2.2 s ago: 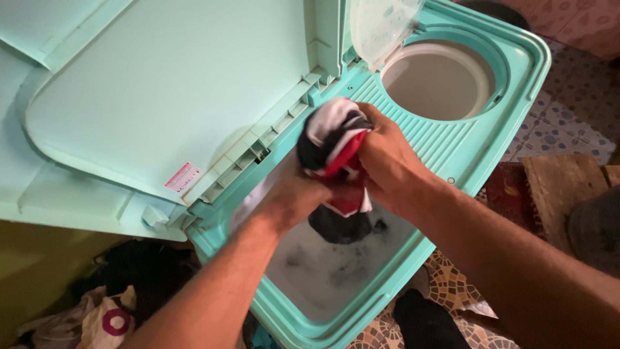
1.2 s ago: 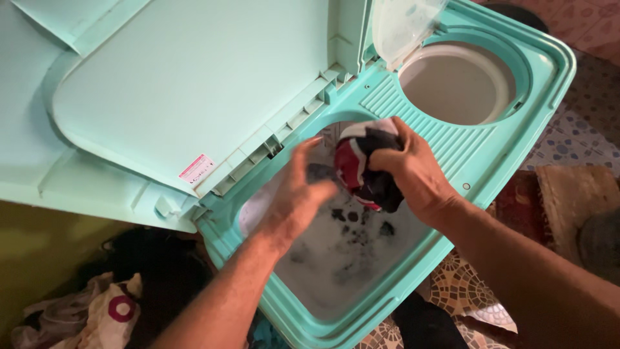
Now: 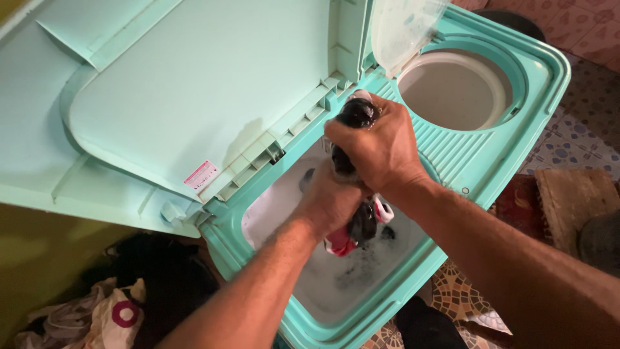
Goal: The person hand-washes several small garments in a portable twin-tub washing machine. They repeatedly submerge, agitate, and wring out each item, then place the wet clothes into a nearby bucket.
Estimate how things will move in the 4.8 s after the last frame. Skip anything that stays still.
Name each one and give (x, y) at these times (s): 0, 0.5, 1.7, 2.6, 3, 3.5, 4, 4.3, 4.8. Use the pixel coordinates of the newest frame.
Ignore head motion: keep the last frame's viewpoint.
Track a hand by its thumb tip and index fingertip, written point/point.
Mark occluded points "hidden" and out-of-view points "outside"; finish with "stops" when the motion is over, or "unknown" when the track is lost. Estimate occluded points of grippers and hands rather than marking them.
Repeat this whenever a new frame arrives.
red, black and white garment: (353, 165) (346, 149) (318, 138) (314, 124) (320, 121) (309, 119) (335, 124) (341, 143) (334, 151)
left hand: (375, 179)/(381, 178) (366, 158)/(371, 148) (340, 140)/(335, 126) (332, 112)/(338, 117) (336, 116)/(340, 117) (324, 117)/(323, 109) (314, 67)/(351, 90) (332, 82)/(329, 91) (335, 110)/(332, 120)
right hand: (328, 125)/(344, 133) (401, 88)/(354, 101) (368, 104)/(346, 124) (349, 114)/(355, 141) (352, 116)/(352, 144) (335, 123)/(337, 101) (340, 159)/(341, 124) (343, 163)/(341, 141) (330, 171)/(344, 158)

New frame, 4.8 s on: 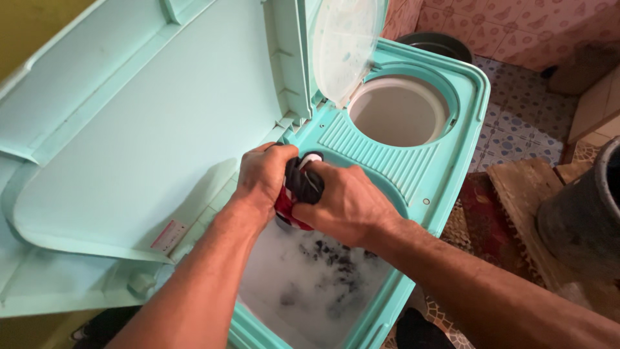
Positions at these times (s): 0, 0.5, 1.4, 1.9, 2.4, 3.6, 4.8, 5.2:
red, black and white garment: (300, 189) (303, 180) (329, 167) (316, 159) (349, 131) outside outside outside
left hand: (294, 150)/(293, 159) (292, 147)/(294, 159) (341, 113)/(333, 132) (328, 94)/(285, 106) (361, 92)/(329, 82) outside outside outside
right hand: (298, 211)/(311, 194) (309, 204)/(321, 193) (376, 164)/(373, 156) (342, 171)/(342, 128) (370, 156)/(378, 104) outside outside outside

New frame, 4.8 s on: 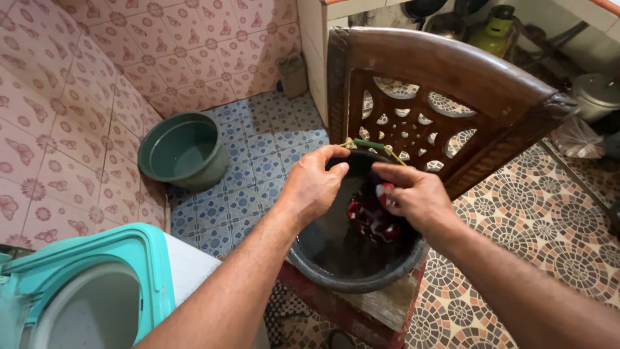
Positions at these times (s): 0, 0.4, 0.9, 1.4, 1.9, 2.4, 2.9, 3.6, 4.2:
red, black and white garment: (375, 208) (369, 233) (369, 233) (369, 233) (369, 233) hidden hidden hidden hidden
left hand: (345, 164)/(343, 152) (330, 178)/(330, 167) (277, 216)/(280, 204) outside/(164, 332) outside outside outside outside outside
right hand: (381, 188)/(375, 167) (383, 186)/(373, 168) (328, 198)/(321, 187) (194, 307)/(188, 286) outside outside outside outside outside

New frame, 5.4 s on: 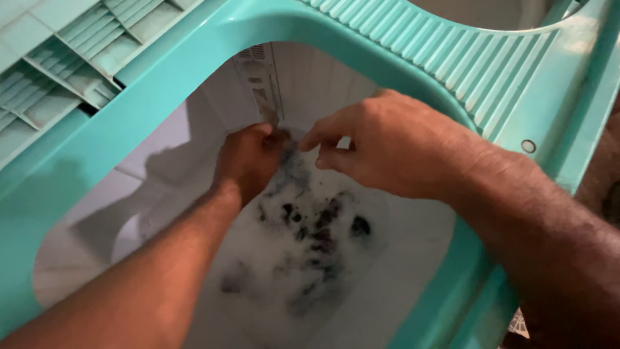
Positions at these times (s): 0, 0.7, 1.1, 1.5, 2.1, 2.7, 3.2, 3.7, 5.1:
small blue-gray garment: (289, 167) (289, 167) (289, 167) (289, 167) (272, 146) (281, 157) (312, 202) hidden hidden
left hand: (279, 137)/(284, 140) (296, 193)/(301, 162) (284, 210)/(277, 169) (272, 189)/(263, 171) (295, 188)/(293, 181) (263, 176)/(276, 176) (294, 166)/(290, 159) (282, 160)/(272, 156) (188, 121)/(231, 99)
right hand: (319, 160)/(306, 141) (353, 113)/(333, 100) (339, 114)/(321, 106) (331, 125)/(316, 112) (341, 121)/(325, 113) (330, 121)/(319, 109) (344, 137)/(316, 125) (337, 141)/(319, 124) (91, 74)/(188, 134)

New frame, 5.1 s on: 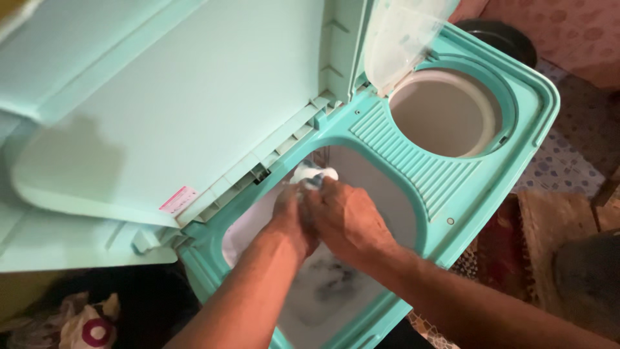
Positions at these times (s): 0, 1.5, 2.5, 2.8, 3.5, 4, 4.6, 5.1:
small blue-gray garment: (313, 180) (254, 257) outside hidden hidden hidden (265, 267) (284, 233)
left hand: (307, 179)/(327, 172) (300, 161)/(277, 136) (309, 216)/(316, 215) (307, 238)/(300, 238) (307, 221)/(300, 213) (317, 215)/(314, 212) (341, 207)/(347, 205) (354, 224)/(340, 218)
right hand: (309, 187)/(321, 198) (341, 162)/(307, 173) (303, 227)/(292, 158) (301, 256)/(273, 158) (339, 219)/(339, 198) (308, 199)/(318, 161) (338, 140)/(337, 141) (358, 99)/(360, 145)

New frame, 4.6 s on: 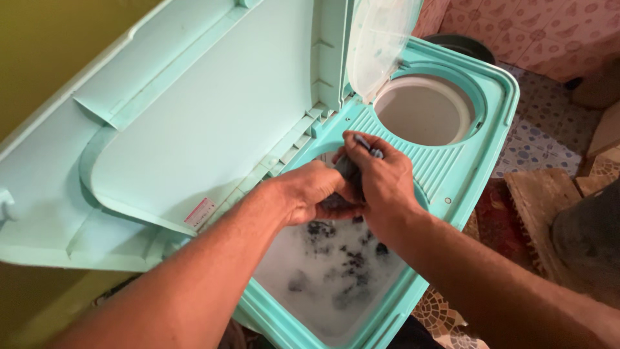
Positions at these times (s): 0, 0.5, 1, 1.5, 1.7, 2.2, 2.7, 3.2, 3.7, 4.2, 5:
small blue-gray garment: (349, 176) (356, 173) (352, 168) (344, 168) (341, 171) (340, 171) (323, 166) (353, 153) (450, 126) (588, 139) outside
left hand: (356, 196)/(361, 193) (370, 208)/(357, 204) (370, 182)/(358, 195) (355, 180)/(343, 195) (352, 181)/(338, 197) (343, 185)/(337, 190) (330, 189)/(300, 149) (342, 162)/(323, 127) (434, 103)/(419, 101) (579, 92)/(562, 102) outside
right hand: (348, 134)/(344, 138) (359, 99)/(367, 136) (347, 83)/(350, 122) (340, 83)/(342, 121) (334, 85)/(342, 128) (337, 86)/(339, 135) (322, 157)/(321, 144) (359, 138)/(357, 145) (477, 105)/(456, 118) (612, 143)/(585, 146) outside

